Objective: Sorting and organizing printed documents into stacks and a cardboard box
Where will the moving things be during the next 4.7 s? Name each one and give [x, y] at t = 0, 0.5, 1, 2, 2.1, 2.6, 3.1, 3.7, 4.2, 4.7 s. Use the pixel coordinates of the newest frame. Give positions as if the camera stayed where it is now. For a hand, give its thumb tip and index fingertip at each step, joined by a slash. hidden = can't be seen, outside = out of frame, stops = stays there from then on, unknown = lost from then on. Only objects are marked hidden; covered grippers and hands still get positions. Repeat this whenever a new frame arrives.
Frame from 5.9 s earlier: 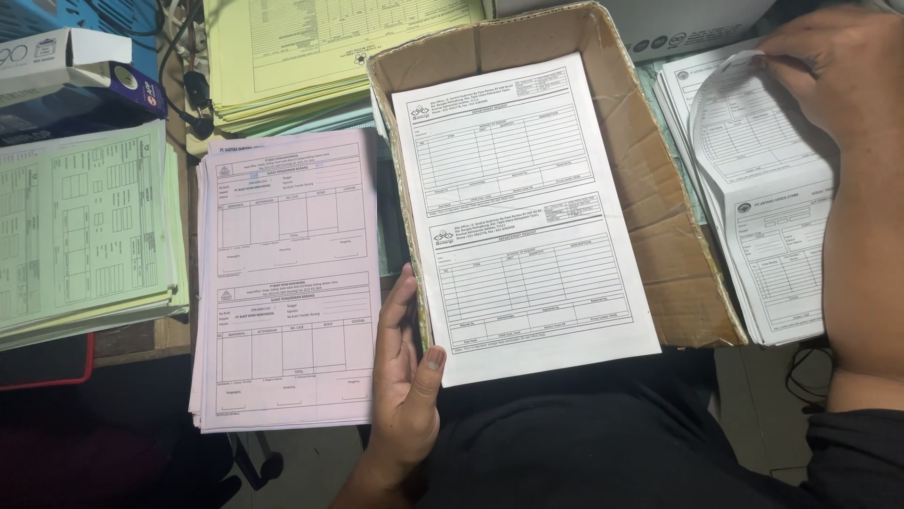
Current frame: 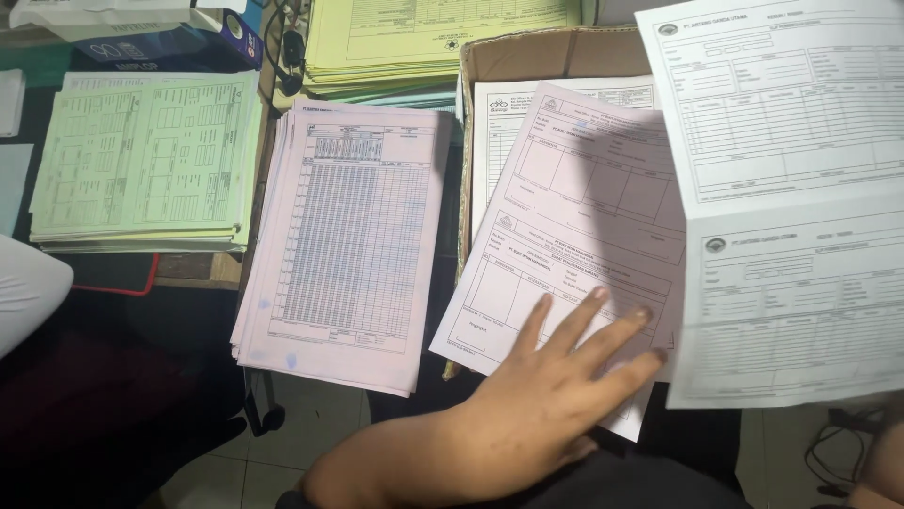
white two-part form with oval logos: hidden hidden [713, 231] [578, 263] [579, 261] [576, 231] [584, 227] stops
pink two-part form: [565, 254] [569, 250] [517, 242] [568, 98] [568, 98] hidden hidden hidden hidden hidden
white checklist sheet: hidden hidden [846, 166] [846, 166] [846, 166] [846, 166] [846, 166] [846, 166] [865, 244] [851, 244]
left hand: [597, 450]/[656, 348] [570, 371]/[582, 371] [586, 369]/[602, 362] [587, 388]/[603, 370] [586, 389]/[599, 369] [589, 398]/[608, 345] [483, 435]/[432, 373] [492, 388]/[459, 284] [484, 381]/[460, 284] [483, 381]/[460, 284]

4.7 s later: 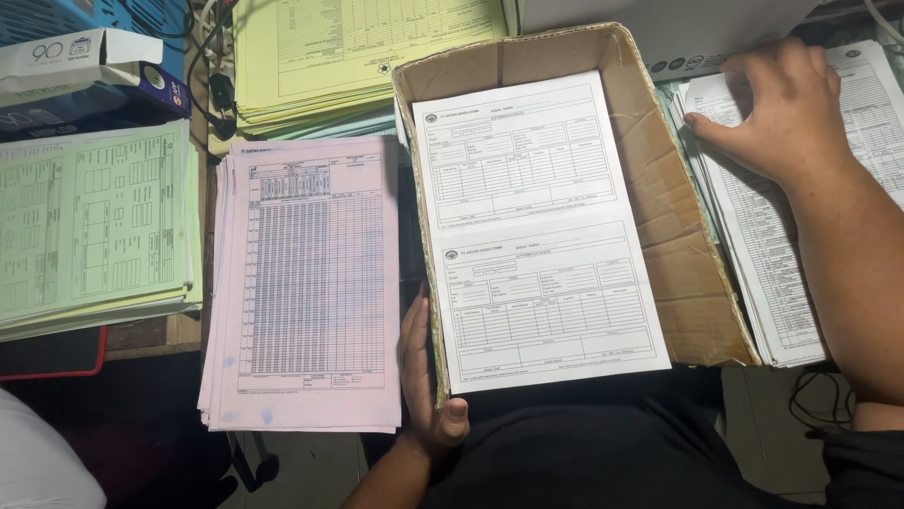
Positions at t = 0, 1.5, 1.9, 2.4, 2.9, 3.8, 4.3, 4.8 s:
right hand: [690, 125]/[729, 77] [780, 76]/[787, 62] [771, 78]/[774, 74] [751, 96]/[761, 79] [748, 101]/[754, 86] [810, 91]/[765, 68] [768, 76]/[802, 62] [727, 134]/[785, 19]

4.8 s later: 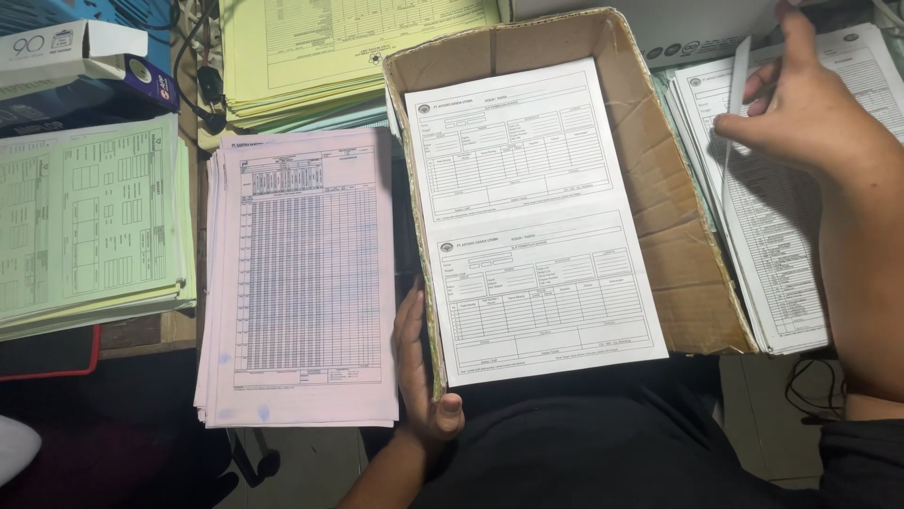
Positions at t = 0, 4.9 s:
pink sheet with dense blue table: [302, 276] [452, 275]
white checklist sheet: [784, 209] [778, 191]
left hand: [451, 400]/[418, 300] [565, 380]/[588, 363]
right hand: [723, 119]/[782, 0] [763, 194]/[783, 172]

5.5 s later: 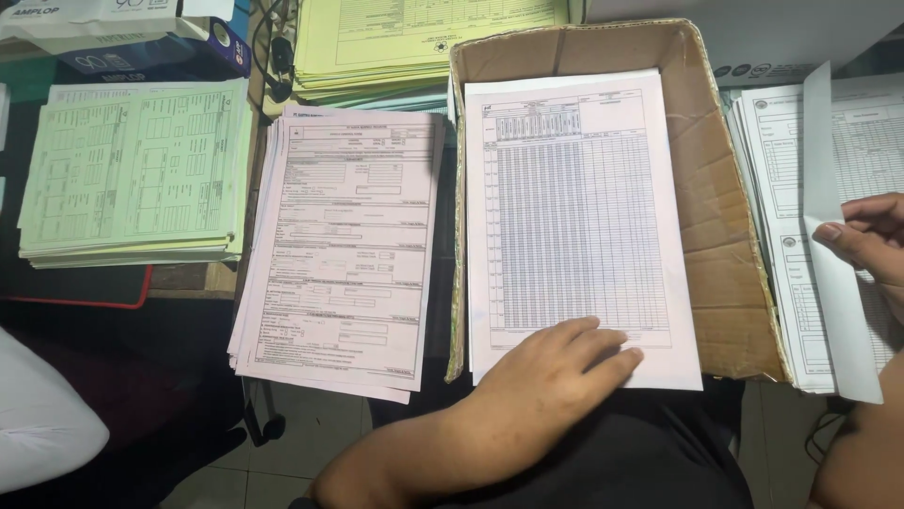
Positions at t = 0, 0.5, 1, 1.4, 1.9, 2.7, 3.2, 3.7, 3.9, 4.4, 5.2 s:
pink sheet with dense blue table: [579, 233] [575, 240] [565, 227] [493, 208] [493, 208] hidden hidden hidden hidden hidden hidden
white checklist sheet: [847, 233] [872, 240] [790, 263] [688, 221] [646, 255] [582, 226] [575, 223] stops
white two-part goods receipt form: [784, 226] [784, 226] [784, 226] [784, 226] [784, 226] [784, 226] [784, 226] [784, 226] [784, 226] [866, 231] [868, 229]
left hand: [593, 384]/[641, 352] [586, 374]/[603, 369] [621, 411]/[603, 357] [577, 351]/[600, 341] [537, 302]/[565, 329] outside/[475, 488] [416, 471]/[410, 446] [441, 381]/[442, 274] [419, 343]/[416, 278] [436, 318]/[398, 277] [429, 327]/[411, 282]
right hand: [823, 227]/[842, 213] [863, 218]/[882, 215] [793, 298]/[806, 304] [602, 391]/[598, 356] [723, 463]/[691, 336] [660, 346]/[620, 321] [640, 421]/[606, 339] [812, 259]/[764, 199] [843, 218]/[850, 163] [766, 247]/[810, 244] [812, 239]/[830, 223]

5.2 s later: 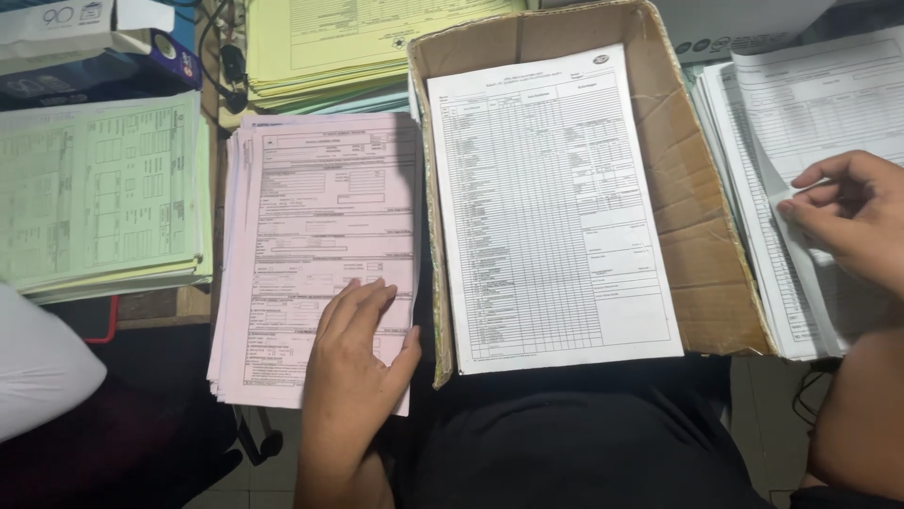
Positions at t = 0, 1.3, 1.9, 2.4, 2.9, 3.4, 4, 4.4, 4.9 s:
pink form with sectioned fields: [325, 262] [527, 266] [573, 233] [506, 78] [506, 78] [506, 78] hidden hidden hidden
white two-part goods receipt form: [833, 191] [812, 194] [807, 203] [642, 235] [594, 259] [547, 209] stops
left hand: [410, 331]/[387, 286] [627, 378]/[646, 358] [605, 419]/[663, 341] [613, 446]/[592, 276] [502, 307]/[532, 285] outside/[531, 502] [438, 414]/[420, 364] [453, 388]/[423, 278] [517, 373]/[416, 311]
right hand: [782, 206]/[797, 188] [788, 203]/[809, 188] [856, 246]/[831, 200] [621, 420]/[566, 275] [686, 410]/[607, 339] [604, 353]/[585, 334] [615, 427]/[581, 354] [764, 257]/[733, 214] [825, 198]/[807, 180]

